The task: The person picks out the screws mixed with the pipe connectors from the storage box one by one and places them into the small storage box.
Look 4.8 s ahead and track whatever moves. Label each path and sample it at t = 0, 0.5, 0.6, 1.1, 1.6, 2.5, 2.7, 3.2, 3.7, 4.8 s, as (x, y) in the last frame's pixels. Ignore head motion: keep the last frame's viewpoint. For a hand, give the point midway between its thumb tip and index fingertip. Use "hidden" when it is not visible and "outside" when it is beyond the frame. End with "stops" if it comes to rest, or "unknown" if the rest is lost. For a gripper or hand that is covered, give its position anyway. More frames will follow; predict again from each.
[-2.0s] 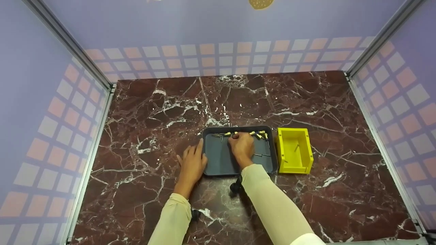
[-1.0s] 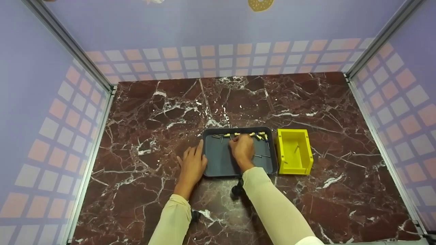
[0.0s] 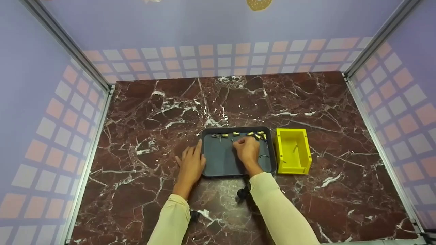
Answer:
thin metal screw: (232, 142) (237, 148) (236, 149) (239, 154) hidden hidden hidden hidden (296, 136) (297, 142)
right hand: (234, 141) (238, 141) (240, 141) (240, 147) (240, 148) (240, 148) (242, 148) (255, 142) (287, 135) (288, 139)

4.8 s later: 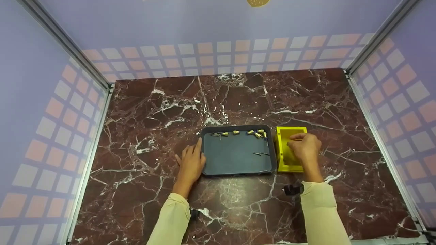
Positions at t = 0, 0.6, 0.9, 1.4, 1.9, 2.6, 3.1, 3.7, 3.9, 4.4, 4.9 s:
right hand: (288, 137) (272, 138) (264, 141) (255, 145) (253, 147) (253, 150) (253, 152) (250, 151) (250, 150) (251, 149) (253, 147)

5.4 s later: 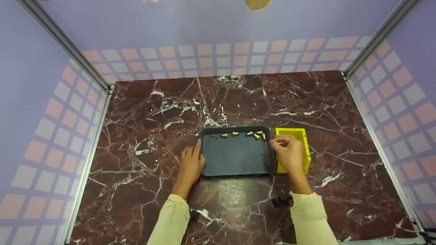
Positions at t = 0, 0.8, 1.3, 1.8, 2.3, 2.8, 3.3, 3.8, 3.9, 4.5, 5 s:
thin metal screw: (279, 144) (297, 145) (297, 148) (297, 147) (293, 145) (289, 143) (285, 141) stops
right hand: (270, 139) (288, 139) (289, 142) (289, 142) (281, 141) (267, 138) (247, 135) (235, 135) (232, 135) (221, 135) (217, 136)

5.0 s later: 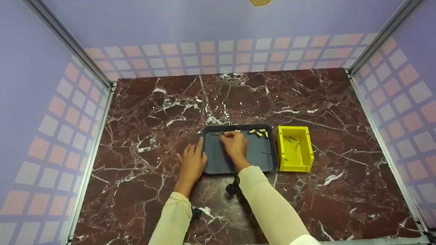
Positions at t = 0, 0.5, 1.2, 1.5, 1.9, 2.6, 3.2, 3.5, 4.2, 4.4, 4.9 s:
thin metal screw: hidden hidden hidden hidden hidden (229, 132) (252, 129) (273, 130) (293, 134) stops
right hand: (220, 134) (218, 134) (220, 137) (220, 138) (221, 138) (231, 133) (253, 131) (272, 131) (292, 135) stops

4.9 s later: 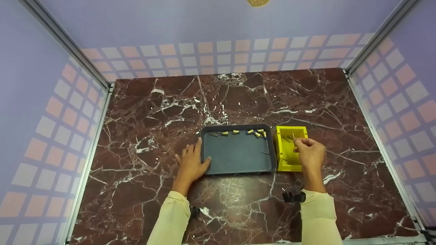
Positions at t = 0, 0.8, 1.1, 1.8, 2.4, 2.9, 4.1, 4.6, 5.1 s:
right hand: (292, 137) (294, 138) (294, 138) (285, 136) (249, 132) (233, 133) (215, 135) stops

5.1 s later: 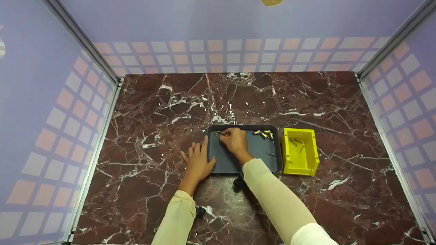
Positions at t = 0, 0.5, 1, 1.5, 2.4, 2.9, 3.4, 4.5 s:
thin metal screw: (220, 135) (221, 136) (223, 136) (224, 137) (227, 137) (241, 134) (263, 135) (304, 143)
right hand: (219, 133) (221, 133) (224, 134) (223, 137) (227, 137) (241, 134) (263, 136) (302, 143)

